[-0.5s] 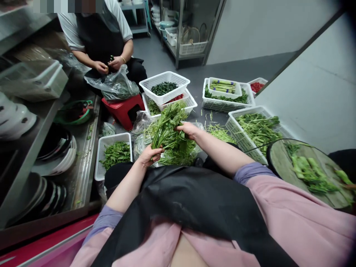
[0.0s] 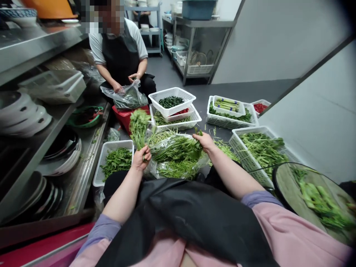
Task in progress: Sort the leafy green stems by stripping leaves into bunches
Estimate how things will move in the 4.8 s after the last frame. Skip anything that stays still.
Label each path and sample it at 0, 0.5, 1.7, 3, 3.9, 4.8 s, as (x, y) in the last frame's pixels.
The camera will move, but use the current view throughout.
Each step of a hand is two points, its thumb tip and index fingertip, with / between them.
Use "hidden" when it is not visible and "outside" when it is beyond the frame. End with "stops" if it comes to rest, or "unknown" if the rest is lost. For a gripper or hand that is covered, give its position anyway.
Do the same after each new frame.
bunch of leafy green stems: (140, 131) (149, 131) (168, 137) (171, 158) (175, 146) (176, 140)
left hand: (150, 148)/(147, 148) (156, 153)/(154, 153) (166, 160)/(162, 165) (172, 166)/(171, 162) (176, 162)/(174, 161) (172, 156)/(168, 157)
right hand: (190, 136)/(194, 136) (178, 147)/(180, 149) (171, 160)/(170, 160) (115, 138)/(119, 138) (174, 160)/(176, 159) (178, 149)/(181, 150)

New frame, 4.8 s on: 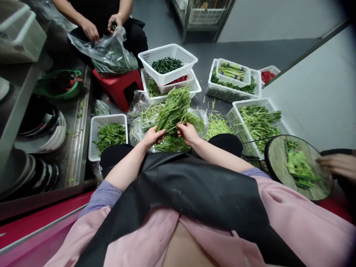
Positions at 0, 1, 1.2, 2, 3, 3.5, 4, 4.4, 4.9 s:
bunch of leafy green stems: (172, 112) (166, 112) (168, 114) (150, 97) (156, 104) stops
left hand: (167, 130)/(163, 131) (161, 133)/(157, 133) (158, 136)/(154, 135) (148, 129)/(145, 129) (152, 128)/(147, 130) stops
right hand: (174, 122)/(178, 124) (197, 111)/(201, 113) (220, 106)/(224, 107) (179, 137)/(182, 139) (182, 122)/(185, 125) (182, 128)/(181, 131) (184, 122)/(186, 124) (188, 128)/(186, 127) (187, 132)/(186, 130)

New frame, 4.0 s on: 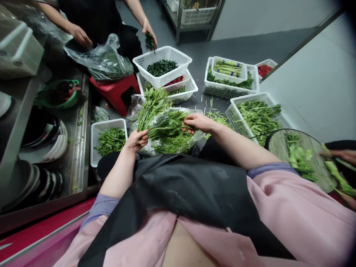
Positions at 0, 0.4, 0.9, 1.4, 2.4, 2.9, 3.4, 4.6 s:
bunch of leafy green stems: (150, 109) (151, 109) (150, 110) (150, 111) (138, 108) (144, 109) (147, 107) (151, 105)
left hand: (150, 131)/(145, 135) (150, 131)/(145, 134) (150, 132)/(144, 135) (150, 134)/(145, 137) (141, 131)/(136, 136) (144, 130)/(139, 136) (146, 130)/(140, 136) (152, 128)/(146, 132)
right hand: (181, 123)/(183, 126) (185, 129)/(183, 128) (184, 134)/(183, 131) (186, 124)/(183, 123) (173, 130)/(172, 129) (182, 110)/(184, 113) (185, 108)/(190, 111) (178, 131)/(177, 131)

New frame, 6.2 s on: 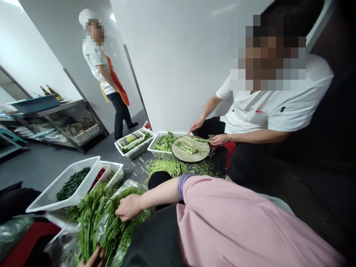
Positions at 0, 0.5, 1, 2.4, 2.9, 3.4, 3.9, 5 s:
bunch of leafy green stems: hidden hidden hidden (101, 229) (96, 226) (92, 228) (88, 230) (66, 242)
right hand: (119, 221)/(125, 217) (119, 234)/(124, 229) (119, 227)/(124, 227) (113, 253)/(117, 247) (120, 224)/(123, 225) (129, 225)/(132, 224) (105, 226)/(103, 222) (132, 225)/(129, 219)

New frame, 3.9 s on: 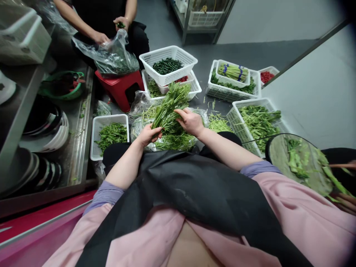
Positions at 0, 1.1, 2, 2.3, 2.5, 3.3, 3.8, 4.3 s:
bunch of leafy green stems: (169, 108) (159, 100) (161, 100) (156, 99) (150, 94) (158, 98) (164, 105) (166, 107)
left hand: (163, 128)/(161, 129) (158, 127)/(157, 127) (158, 127)/(158, 128) (152, 128)/(153, 128) (148, 127)/(149, 128) (151, 129)/(151, 130) (153, 132)/(151, 133) (155, 133)/(153, 134)
right hand: (177, 119)/(175, 114) (183, 136)/(183, 130) (179, 122)/(178, 122) (198, 114)/(195, 115) (187, 127)/(185, 127) (188, 102)/(187, 101) (189, 101)/(192, 102) (189, 100)/(192, 101)

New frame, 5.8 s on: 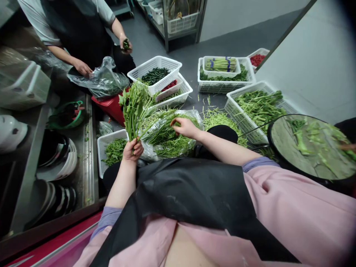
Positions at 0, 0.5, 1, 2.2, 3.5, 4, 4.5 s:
bunch of leafy green stems: (135, 111) (140, 113) (134, 111) (147, 115) (154, 120) (156, 123) (159, 123)
left hand: (137, 136)/(138, 140) (141, 138)/(142, 141) (138, 138)/(138, 140) (146, 139)/(147, 141) (153, 140)/(153, 140) (154, 144)/(152, 145) (156, 143)/(154, 145)
right hand: (173, 129)/(170, 125) (170, 111)/(172, 113) (182, 136)/(176, 134) (175, 124)/(169, 120) (180, 124)/(178, 128) (191, 137)/(189, 139) (171, 142)/(168, 143)

